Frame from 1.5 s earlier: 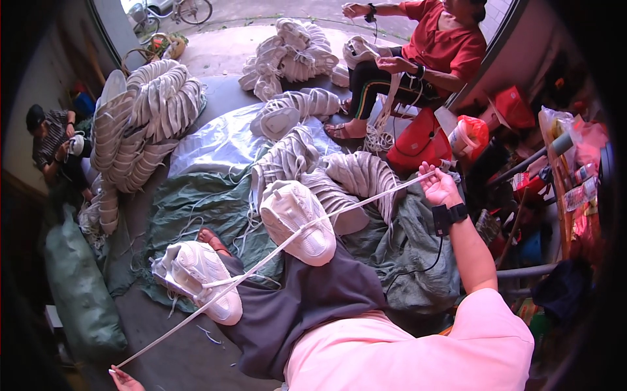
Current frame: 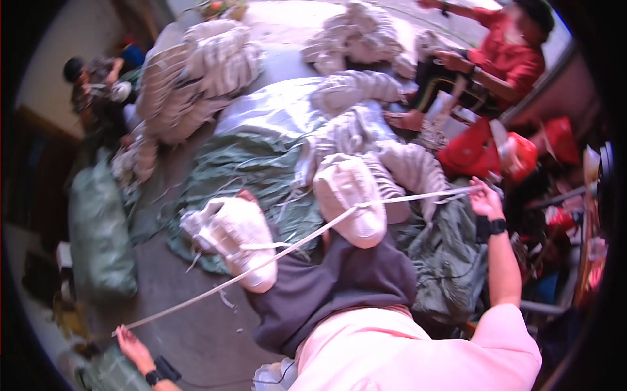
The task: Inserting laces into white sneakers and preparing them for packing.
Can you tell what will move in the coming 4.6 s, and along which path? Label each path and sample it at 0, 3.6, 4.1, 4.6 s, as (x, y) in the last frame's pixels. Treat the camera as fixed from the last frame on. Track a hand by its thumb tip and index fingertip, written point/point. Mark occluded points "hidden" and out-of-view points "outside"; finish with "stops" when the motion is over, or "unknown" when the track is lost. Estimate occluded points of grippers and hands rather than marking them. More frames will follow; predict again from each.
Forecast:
white flat shoelace: (353, 208) (534, 262) (527, 259) (462, 244)

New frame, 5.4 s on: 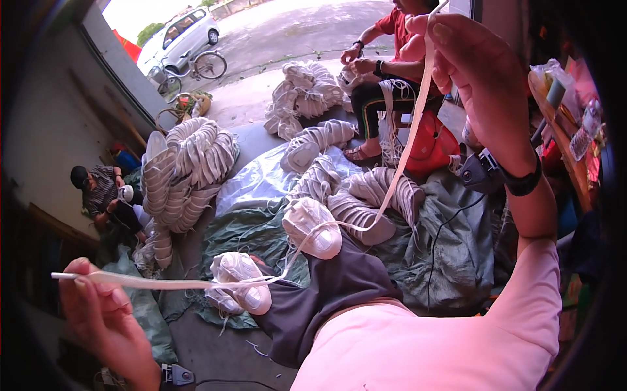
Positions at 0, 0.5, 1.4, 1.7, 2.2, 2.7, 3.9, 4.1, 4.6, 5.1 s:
white flat shoelace: (312, 233) (358, 264) (387, 226) (395, 232) (404, 244) (394, 247) (391, 252) (393, 249) stops
left hand: (74, 281)/(76, 258) (325, 234)/(326, 220) (376, 226)/(370, 209) (378, 230)/(372, 210) (371, 226)/(358, 206) (367, 228)/(358, 207) (358, 219)/(359, 212) (354, 214)/(358, 207) (359, 218)/(363, 203) (359, 213)/(363, 198)
right hand: (444, 32)/(418, 29) (383, 214)/(362, 204) (393, 200)/(374, 191) (395, 212)/(378, 200) (398, 219)/(381, 208) (388, 222)/(372, 209) (382, 234)/(373, 220) (383, 231)/(374, 219) (384, 223)/(376, 217) (384, 221)/(374, 209)

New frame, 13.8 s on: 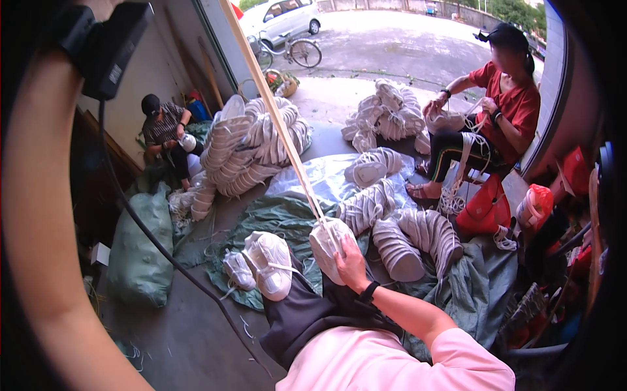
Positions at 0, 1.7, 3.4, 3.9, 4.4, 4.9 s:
white sneaker: (332, 249) (342, 258) (335, 249) (333, 243) stops
white flat shoelace: (279, 122) outside (295, 152) (323, 214) (323, 223) (314, 230)
right hand: (339, 252)/(346, 236) (358, 272)/(366, 254) (342, 251)/(348, 234) (371, 233)/(379, 213) (334, 240)/(325, 240) (347, 217)/(347, 219)

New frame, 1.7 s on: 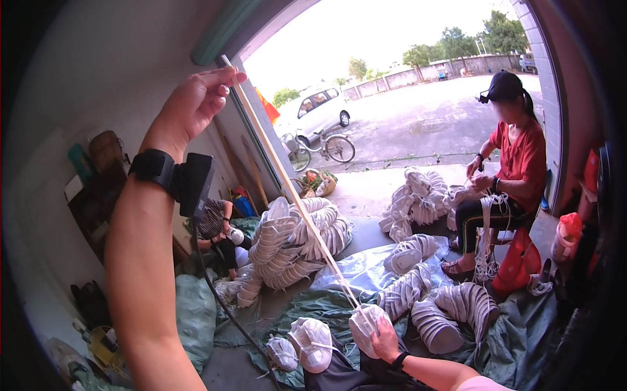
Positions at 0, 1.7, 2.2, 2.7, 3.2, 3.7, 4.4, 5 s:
white flat shoelace: (294, 195) (320, 252) (339, 288) (345, 298) (339, 303) (329, 286) (372, 314) (371, 307)
left hand: (233, 64)/(240, 69) (262, 153)/(263, 149) (331, 278)/(335, 280) (342, 302)/(347, 304) (320, 298)/(324, 297) (209, 294)/(207, 285) (314, 304)/(319, 300) (346, 302)/(350, 301)
right hand: (374, 331)/(380, 318) (365, 321)/(370, 308) (386, 304)/(392, 289) (353, 308)/(347, 309) (362, 293)/(363, 294) (458, 239)/(455, 237) (491, 239)/(488, 239) (500, 244)/(499, 243)

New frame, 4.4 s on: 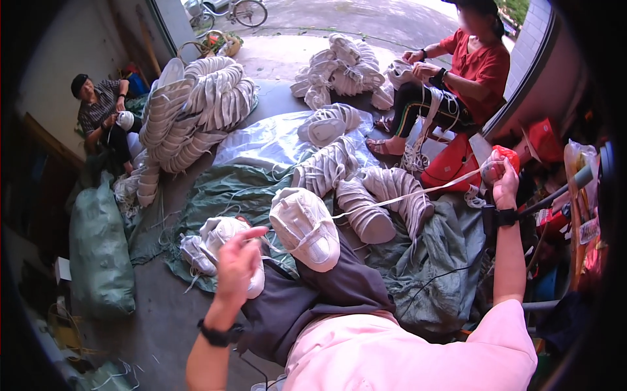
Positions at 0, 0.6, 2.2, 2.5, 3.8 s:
white flat shoelace: (328, 219) (338, 216) (423, 199) (459, 194) (392, 217)
left hand: (257, 243)/(263, 230) (305, 215)/(309, 212) (342, 222)/(339, 220) (363, 221)/(359, 218) (378, 217)/(375, 213)
right hand: (509, 156)/(504, 153) (505, 162)/(501, 160) (529, 155)/(528, 152) (541, 162)/(540, 161) (405, 171)/(401, 174)

